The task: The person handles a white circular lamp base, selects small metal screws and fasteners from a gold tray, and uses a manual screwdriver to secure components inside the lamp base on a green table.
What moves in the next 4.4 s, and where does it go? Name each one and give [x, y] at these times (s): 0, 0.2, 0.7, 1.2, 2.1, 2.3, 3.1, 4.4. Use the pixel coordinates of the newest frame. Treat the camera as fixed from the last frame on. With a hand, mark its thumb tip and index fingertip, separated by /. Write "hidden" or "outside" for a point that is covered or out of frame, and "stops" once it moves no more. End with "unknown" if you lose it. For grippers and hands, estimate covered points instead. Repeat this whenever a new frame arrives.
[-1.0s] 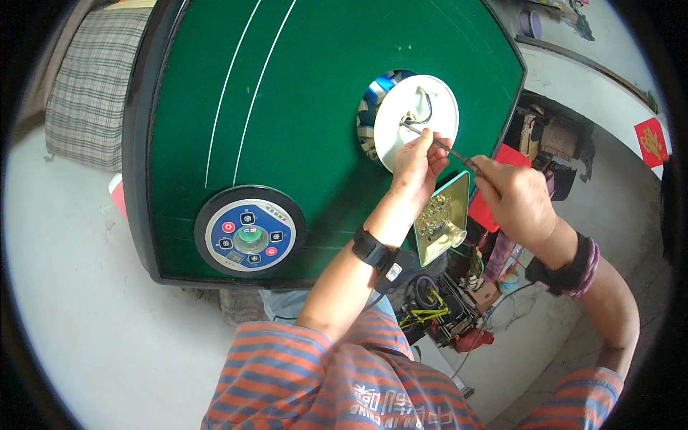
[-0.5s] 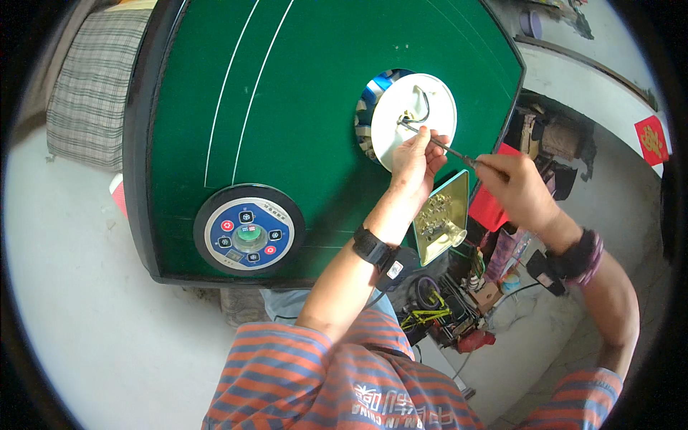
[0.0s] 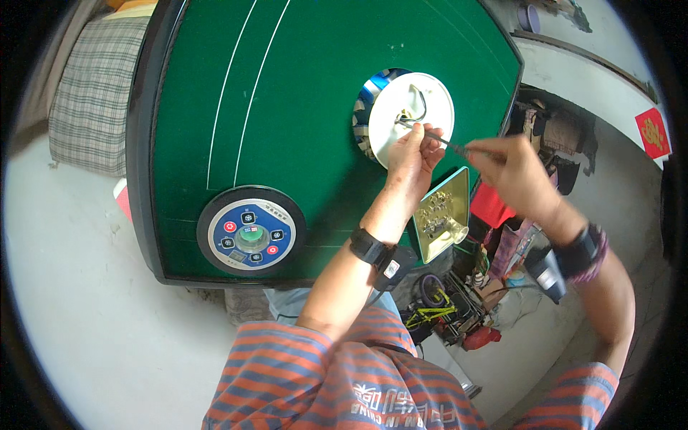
left hand: [415, 121]/[430, 127] [408, 135]/[404, 130] [384, 121]/[381, 121] [383, 121]/[381, 122] [384, 117]/[381, 121] [383, 117]/[378, 121] [382, 114]/[377, 117] [387, 117]/[383, 115]
right hand: [478, 161]/[478, 159] [482, 151]/[480, 157] [479, 166]/[472, 150] [478, 160]/[473, 146] [473, 181]/[472, 161] [479, 146]/[475, 155] [475, 151]/[474, 164] [477, 172]/[478, 165]

